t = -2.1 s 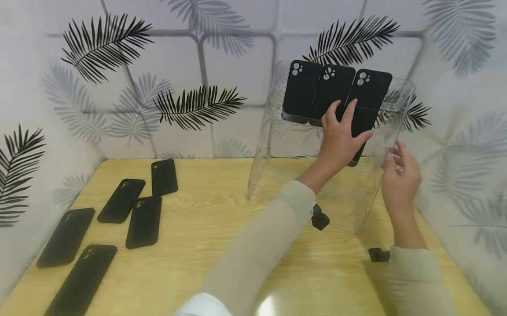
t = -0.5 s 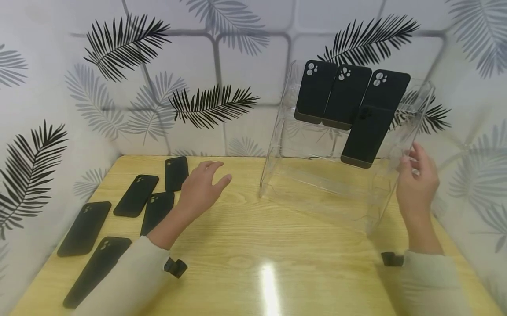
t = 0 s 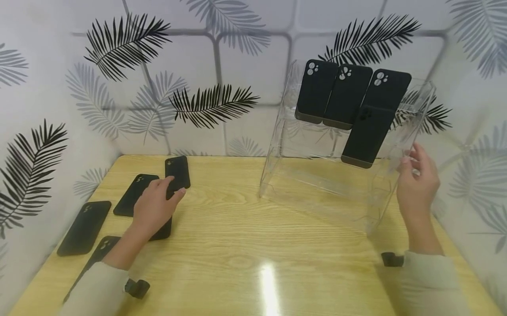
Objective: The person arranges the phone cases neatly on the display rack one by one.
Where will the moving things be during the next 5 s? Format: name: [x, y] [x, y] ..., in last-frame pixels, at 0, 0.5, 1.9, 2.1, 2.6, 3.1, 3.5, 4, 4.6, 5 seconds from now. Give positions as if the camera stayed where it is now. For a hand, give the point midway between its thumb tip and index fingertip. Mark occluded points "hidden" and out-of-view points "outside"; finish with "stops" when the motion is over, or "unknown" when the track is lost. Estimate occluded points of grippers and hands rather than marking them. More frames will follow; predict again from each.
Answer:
black phone case: [158, 218] [158, 217] [170, 216] [175, 213] [188, 208] [217, 199] [244, 184] [283, 157] [325, 126] [335, 116]
left hand: [187, 181] [175, 191] [191, 191] [194, 189] [207, 185] [232, 178] [258, 164] [295, 139] [334, 111] [341, 101]

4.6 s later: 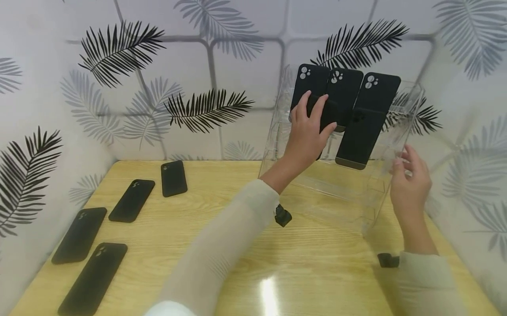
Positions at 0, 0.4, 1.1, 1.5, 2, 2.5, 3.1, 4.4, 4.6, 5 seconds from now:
black phone case: [318, 128] [327, 119] [332, 131] stops
left hand: [326, 114] [334, 104] [340, 117] [339, 115] [339, 111] [317, 118] [267, 151] [136, 236] [131, 241] [139, 240]

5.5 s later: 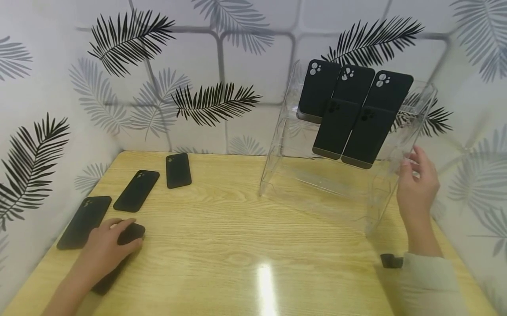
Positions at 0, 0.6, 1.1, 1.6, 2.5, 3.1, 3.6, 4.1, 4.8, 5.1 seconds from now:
black phone case: [113, 258] [130, 239] [151, 223] [167, 213] [213, 187] [270, 154] [304, 119] [315, 103] [307, 122] [307, 121]
left hand: [151, 224] [160, 210] [175, 199] [190, 189] [233, 170] [281, 134] [308, 100] [317, 85] [313, 102] [313, 104]

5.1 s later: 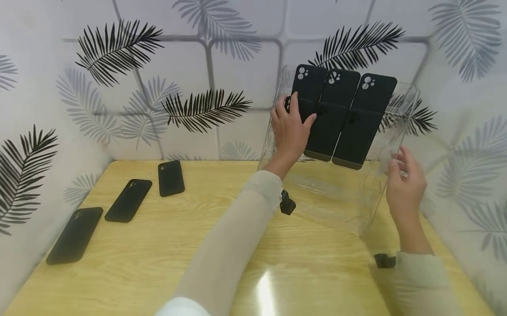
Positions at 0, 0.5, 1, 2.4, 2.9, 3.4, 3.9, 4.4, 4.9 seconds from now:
left hand: [303, 107] [302, 104] [300, 104] [226, 138] [192, 151] [187, 161] [186, 166] [186, 166] [188, 155]

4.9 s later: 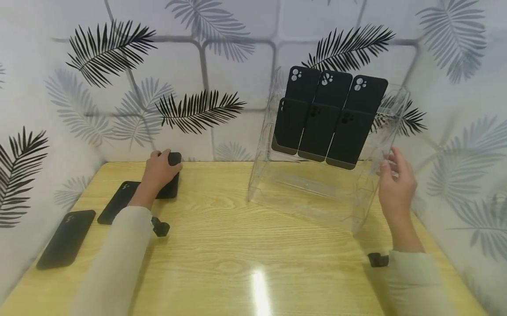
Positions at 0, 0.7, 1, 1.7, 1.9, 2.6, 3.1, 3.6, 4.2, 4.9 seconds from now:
black phone case: [168, 176] [192, 173] [209, 171] [249, 170] [263, 169] [313, 166] [340, 163] [343, 164] stops
left hand: [183, 156] [208, 153] [225, 151] [263, 153] [277, 153] [323, 147] [343, 146] [349, 149] [349, 152] [354, 152]

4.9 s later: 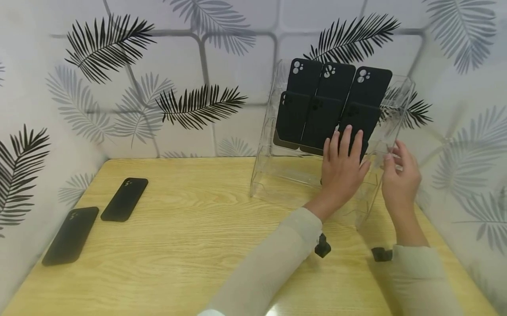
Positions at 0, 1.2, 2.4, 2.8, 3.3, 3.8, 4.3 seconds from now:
left hand: [357, 147] [329, 149] [205, 164] [167, 170] [158, 177] stops

